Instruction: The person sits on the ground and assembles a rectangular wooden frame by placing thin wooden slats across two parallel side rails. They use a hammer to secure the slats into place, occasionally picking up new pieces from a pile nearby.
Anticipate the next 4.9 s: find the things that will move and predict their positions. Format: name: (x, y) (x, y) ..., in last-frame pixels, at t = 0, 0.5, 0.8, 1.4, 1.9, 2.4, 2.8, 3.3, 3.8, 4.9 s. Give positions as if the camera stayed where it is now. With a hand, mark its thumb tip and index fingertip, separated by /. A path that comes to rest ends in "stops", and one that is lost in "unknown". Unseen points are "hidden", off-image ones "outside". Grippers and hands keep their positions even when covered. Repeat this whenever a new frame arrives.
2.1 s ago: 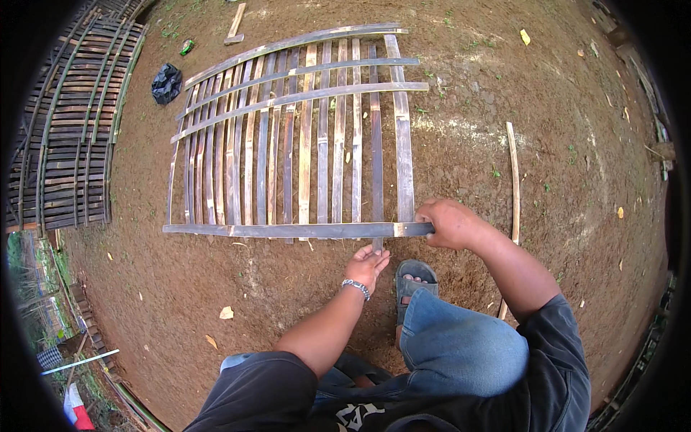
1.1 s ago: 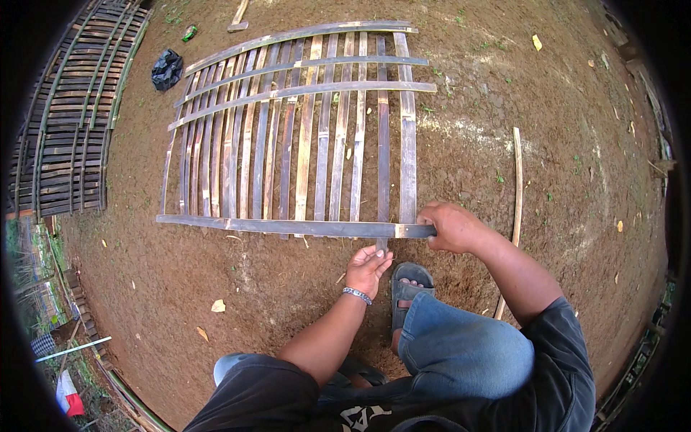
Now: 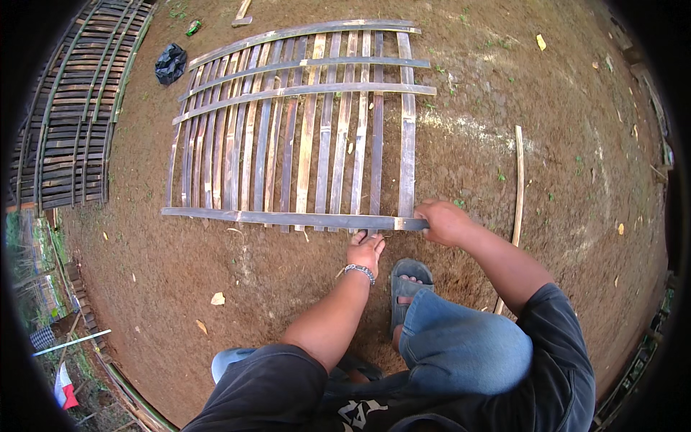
dark bamboo cross rail: (295, 219) (293, 217) (295, 216) (295, 216) (301, 214) (301, 214) (300, 214) (302, 213) (371, 208) (317, 218)
curved tan bamboo strip: (519, 212) (519, 212) (519, 212) (516, 226) (513, 236) (498, 237) (491, 233) (488, 231) (513, 211) (396, 405)
left hand: (375, 235)/(366, 231) (370, 243)/(352, 239) (365, 250)/(351, 244) (375, 267)/(369, 257) (368, 232)/(374, 211) (370, 221)/(373, 211) (371, 223)/(376, 211) (371, 223)/(376, 208) (372, 218)/(379, 197) (240, 354)/(288, 342)
right hand: (428, 233)/(423, 220) (425, 230)/(419, 219) (449, 222)/(451, 203) (502, 274)/(512, 268) (493, 283)/(503, 276) (471, 277)/(476, 268) (464, 275)/(468, 265) (456, 276)/(462, 262) (467, 253)/(471, 252) (329, 427)/(337, 422)

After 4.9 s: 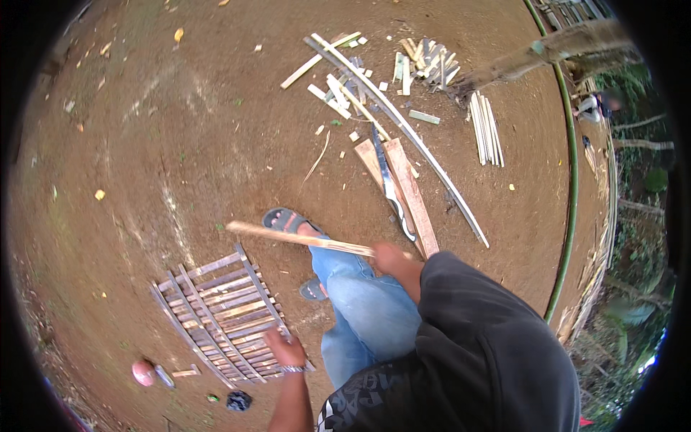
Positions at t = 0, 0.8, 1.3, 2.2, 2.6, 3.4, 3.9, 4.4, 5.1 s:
curved tan bamboo strip: (318, 242) (384, 119) (405, 100) stops
bamboo slat with one pale and one dark side: (367, 114) (367, 114) (357, 103) (381, 82) (456, 86) (395, 93) (326, 182) (317, 214) (330, 197)
left hand: (291, 339)/(275, 324) (341, 301)/(334, 294) (334, 297)/(325, 297) (343, 297)/(335, 298) (338, 287)/(329, 287) (385, 165)/(385, 161) (307, 278)/(312, 288) (273, 354)/(271, 349) (273, 344)/(264, 341)
right hand: (373, 259)/(371, 252) (430, 184)/(433, 177) (381, 130)/(380, 128) (397, 128)/(399, 124) (438, 117)/(441, 114) (385, 72)/(381, 73) (322, 181)/(320, 181) (342, 156)/(335, 155) (366, 135)/(353, 131)

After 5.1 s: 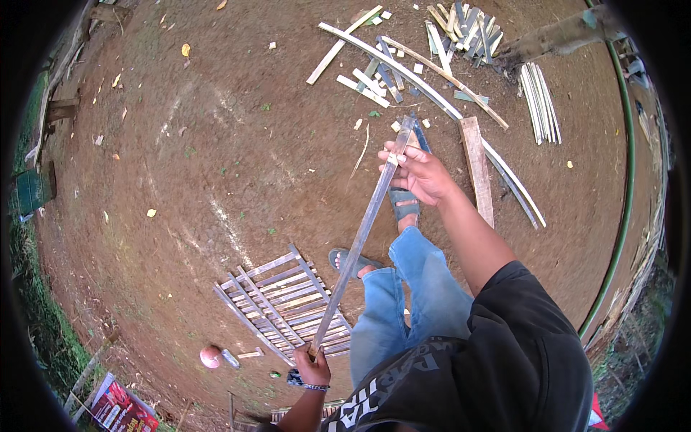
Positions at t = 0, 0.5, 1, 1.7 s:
bamboo slat with one pale and one dark side: (364, 230) (385, 217) (388, 217) (368, 262)
left hand: (321, 349)/(312, 347) (350, 346)/(343, 349) (355, 345)/(347, 349) (318, 324)/(311, 320)
right hand: (400, 155)/(386, 146) (411, 139)/(399, 135) (409, 146)/(402, 144) (443, 177)/(442, 174)

